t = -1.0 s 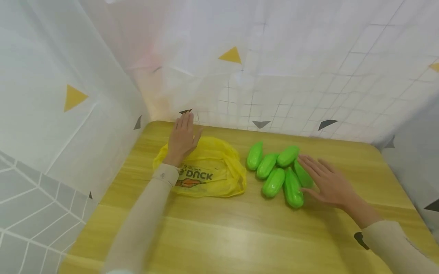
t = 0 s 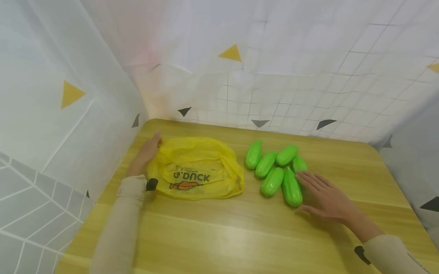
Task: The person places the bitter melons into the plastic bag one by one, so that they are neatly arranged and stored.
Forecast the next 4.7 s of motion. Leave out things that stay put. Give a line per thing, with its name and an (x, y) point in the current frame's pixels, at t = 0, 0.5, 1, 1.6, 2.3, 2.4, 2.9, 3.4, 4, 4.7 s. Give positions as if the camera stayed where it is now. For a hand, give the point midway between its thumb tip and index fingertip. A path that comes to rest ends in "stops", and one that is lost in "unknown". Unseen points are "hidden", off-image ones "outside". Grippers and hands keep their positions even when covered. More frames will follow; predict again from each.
green bitter melon: (292, 187) (292, 187) (287, 186) (282, 186) (281, 186) (281, 186) (280, 186) (280, 184) (277, 170) (256, 153)
left hand: (165, 135) (168, 149) (165, 148) stops
right hand: (303, 192) (299, 191) (292, 190) (284, 190) (282, 189) (283, 189) (280, 190) (282, 187) (278, 172) (256, 155)

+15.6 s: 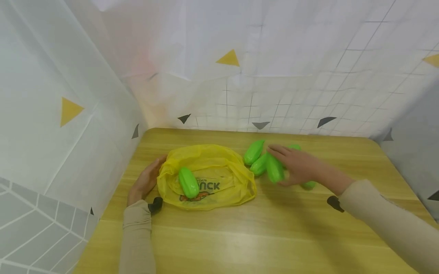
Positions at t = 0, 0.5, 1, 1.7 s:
green bitter melon: (274, 167) (249, 170) (233, 177) (213, 183)
right hand: (277, 166) (251, 169) (234, 176) (213, 183)

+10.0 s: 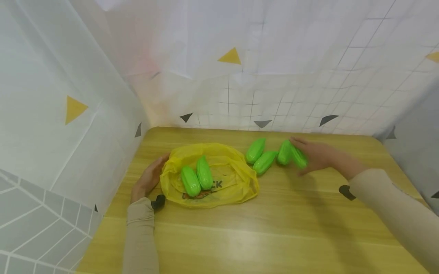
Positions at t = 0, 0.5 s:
green bitter melon: (298, 157) (281, 147)
right hand: (298, 157) (281, 149)

